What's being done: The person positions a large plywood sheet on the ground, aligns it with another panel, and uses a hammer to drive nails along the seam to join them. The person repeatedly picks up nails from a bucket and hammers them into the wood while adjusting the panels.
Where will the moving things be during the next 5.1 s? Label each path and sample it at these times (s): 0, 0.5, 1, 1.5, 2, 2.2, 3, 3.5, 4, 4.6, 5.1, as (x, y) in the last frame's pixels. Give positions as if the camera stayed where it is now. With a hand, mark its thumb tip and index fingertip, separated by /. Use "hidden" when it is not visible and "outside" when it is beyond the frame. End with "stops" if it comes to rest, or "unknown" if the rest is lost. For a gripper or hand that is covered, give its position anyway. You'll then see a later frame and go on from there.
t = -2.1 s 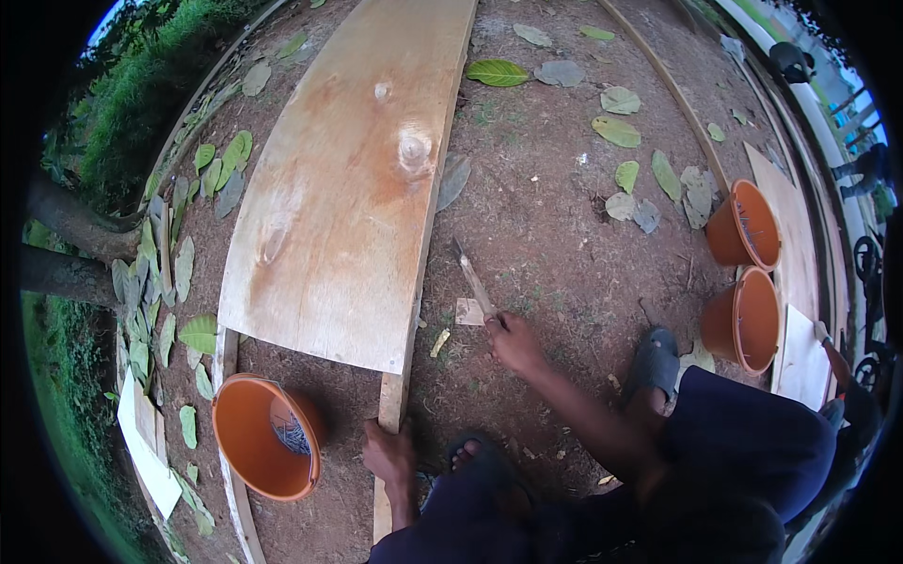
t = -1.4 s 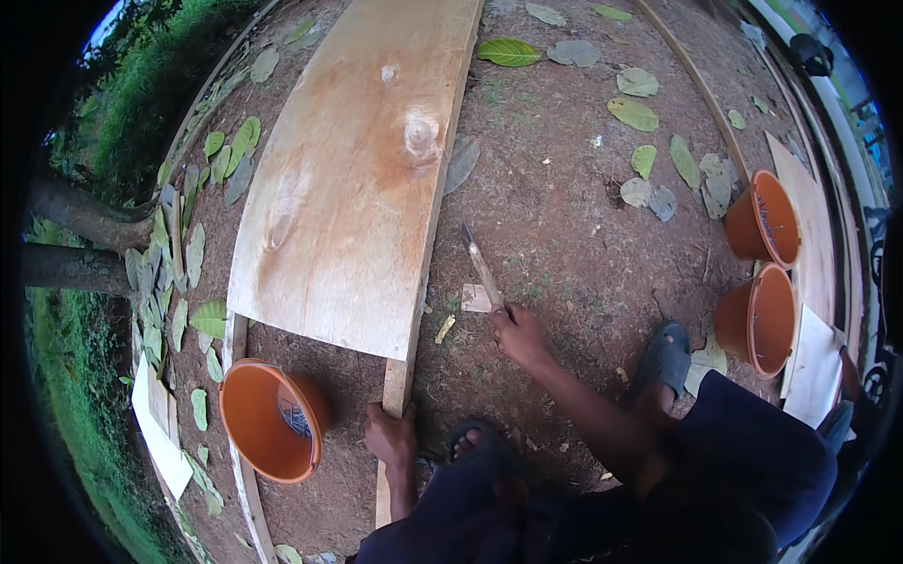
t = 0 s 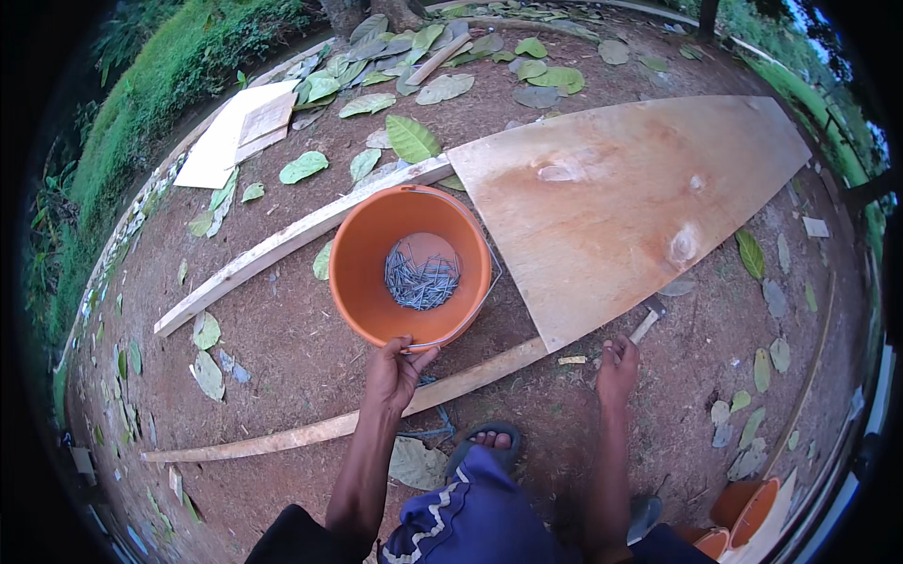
orange bucket of nails: (412, 268) (631, 324) (703, 366) (701, 366) (708, 366) stops
wooden-handled hammer: (639, 331) hidden hidden hidden (650, 383) stops
left hand: (404, 336)/(410, 328) (548, 366)/(552, 349) (640, 368)/(642, 359) (641, 327)/(613, 339) (592, 425)/(594, 414) (687, 530)/(665, 518) (691, 462)/(675, 421) outside/(758, 559) outside/(423, 543) outside unknown
right hand: (608, 344)/(619, 337) (582, 375)/(606, 366) (558, 393)/(582, 383) (552, 371)/(562, 362) (746, 501)/(741, 495) outside (174, 454)/(174, 427) unknown

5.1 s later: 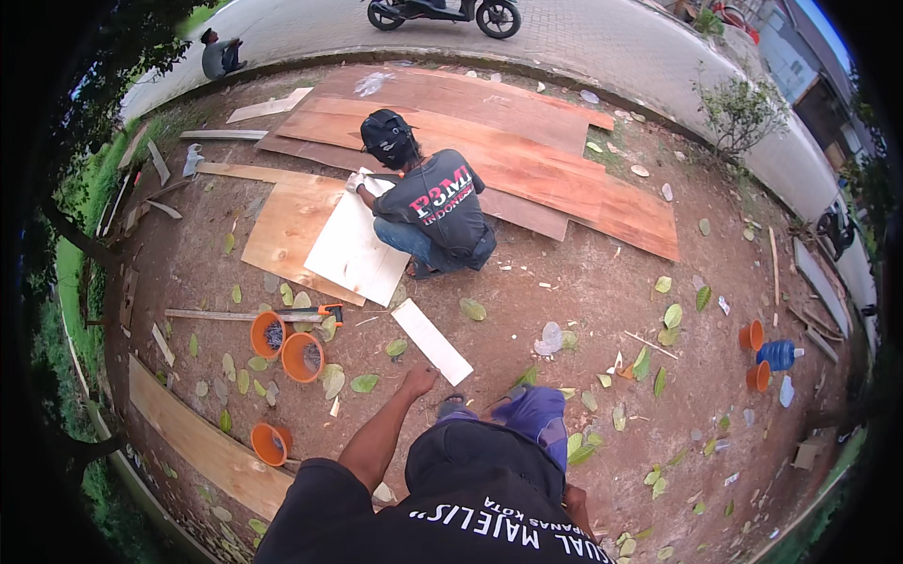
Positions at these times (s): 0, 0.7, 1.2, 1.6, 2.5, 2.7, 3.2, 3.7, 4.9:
long reddish-brown plywood sheet: (451, 152) (451, 152) (451, 152) (515, 178) (626, 143) (638, 158) (646, 169) (638, 152) (585, 144)
left hand: (436, 371)/(431, 376) (578, 287)/(575, 305) (633, 254)/(602, 260) (647, 241)/(621, 254) (670, 240)/(659, 263) (667, 227)/(656, 244) (646, 196)/(643, 203) (665, 181)/(661, 187) (659, 204)/(642, 203)
right hand: (565, 484)/(561, 487) (667, 255)/(664, 260) (611, 247)/(613, 249) (599, 215)/(598, 224) (726, 191)/(720, 193) (755, 204)/(749, 208) (774, 224)/(776, 228) (773, 195)/(776, 194) (674, 218)/(674, 223)

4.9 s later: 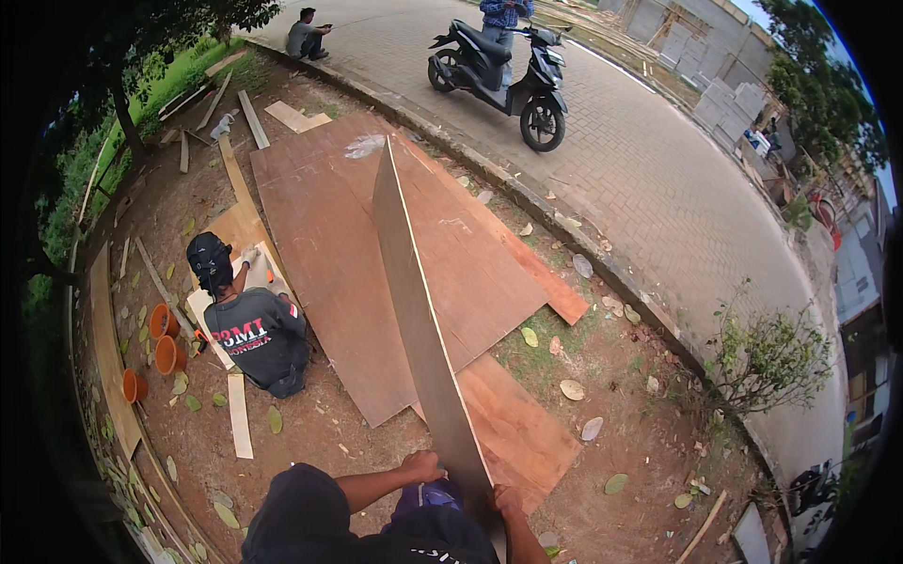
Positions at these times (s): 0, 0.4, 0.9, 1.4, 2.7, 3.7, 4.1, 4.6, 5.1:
long reddish-brown plywood sheet: (430, 345) (449, 394) outside outside outside hidden hidden hidden hidden
left hand: (448, 477)/(439, 458) (444, 436)/(462, 433) (450, 465)/(453, 462) outside outside outside outside unknown
right hand: (491, 491)/(492, 493) (477, 561)/(477, 560) (447, 563)/(447, 562) outside outside (279, 559)/(282, 556) outside outside outside

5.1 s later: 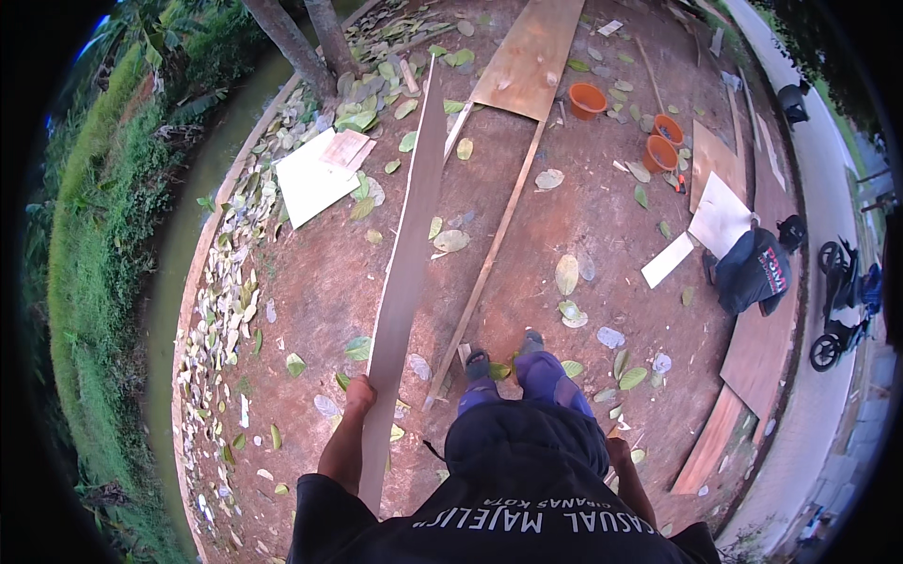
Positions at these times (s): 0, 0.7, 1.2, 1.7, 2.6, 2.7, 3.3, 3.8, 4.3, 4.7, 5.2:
long reddish-brown plywood sheet: (395, 317) (413, 187) (413, 179) (395, 211) (410, 223) (411, 227) (446, 288) (447, 239) (457, 216) (459, 204) (467, 207)
left hand: (378, 385)/(376, 384) (397, 351)/(396, 349) (453, 355)/(449, 349) (433, 342)/(427, 336) (405, 294)/(397, 307) (406, 302)/(398, 313) (399, 300)/(384, 318) (387, 271)/(379, 293) (395, 277)/(387, 298) (397, 286)/(389, 305) (400, 266)/(392, 280)
right hand: (601, 452)/(606, 448) (679, 322)/(677, 319) (607, 290)/(609, 283) (587, 270)/(591, 264) (569, 297)/(572, 291) (551, 285)/(555, 282) (521, 231)/(512, 256) (539, 257)/(532, 281) (538, 255)/(533, 280) (533, 251)/(528, 275) (524, 238)/(520, 261)

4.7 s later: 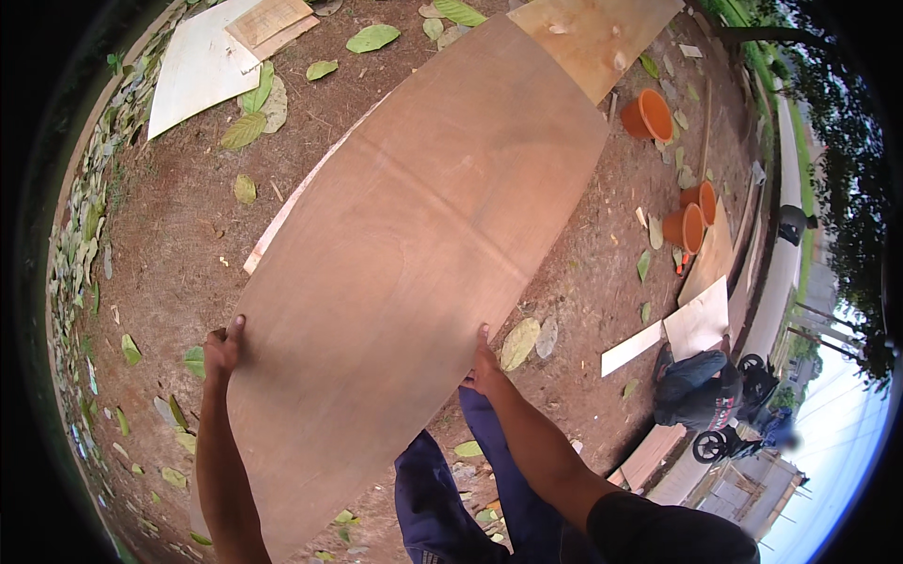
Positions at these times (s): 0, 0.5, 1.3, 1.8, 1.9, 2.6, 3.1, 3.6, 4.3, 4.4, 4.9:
long reddish-brown plywood sheet: (395, 275) (394, 257) (400, 243) (410, 242) (411, 241) (408, 240) (417, 235) (616, 104) stops
left hand: (242, 318)/(230, 335) (256, 268)/(242, 282) (269, 262)/(257, 275) (276, 271)/(265, 275) (274, 270)/(266, 273) (266, 263)/(263, 268) (271, 285)/(253, 282) (399, 367)/(373, 361) (471, 242)/(462, 241) (547, 249)/(535, 248) (678, 258)/(659, 256)
right hand: (488, 324)/(462, 344) (478, 284)/(454, 306) (487, 272)/(469, 297) (492, 271)/(475, 297) (489, 271)/(474, 297) (479, 271)/(463, 296) (464, 308)/(466, 330) (541, 379)/(545, 386) (607, 401)/(595, 409) (628, 390)/(615, 396) (701, 323)/(690, 322)

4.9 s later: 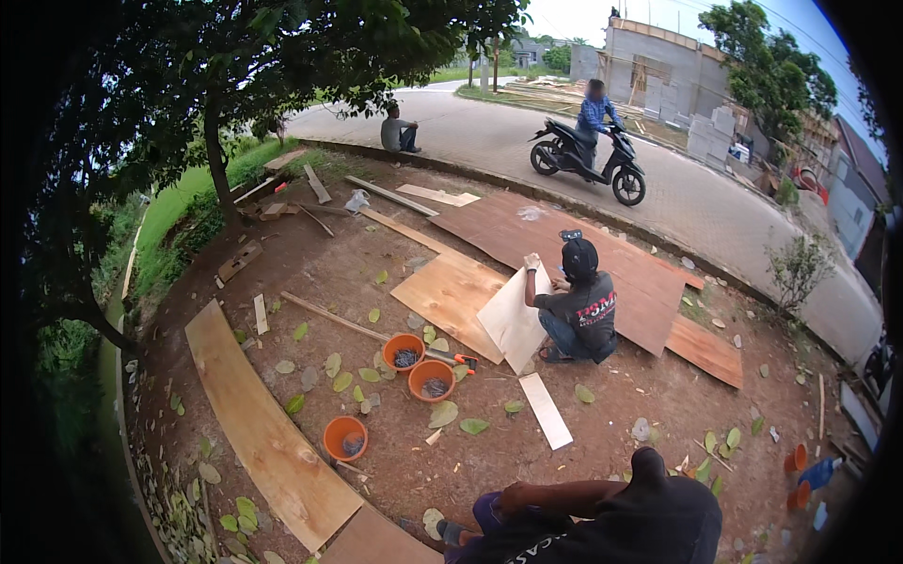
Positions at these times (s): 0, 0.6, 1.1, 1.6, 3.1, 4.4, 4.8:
left hand: (462, 524)/(464, 523) (387, 533)/(396, 541) (386, 527)/(395, 538) (410, 536)/(411, 543) outside outside outside
right hand: (503, 522)/(505, 516) (460, 461)/(463, 453) (439, 444)/(442, 438) (439, 443)/(446, 435) (436, 508)/(444, 499) (495, 499)/(505, 504) (472, 486)/(481, 483)

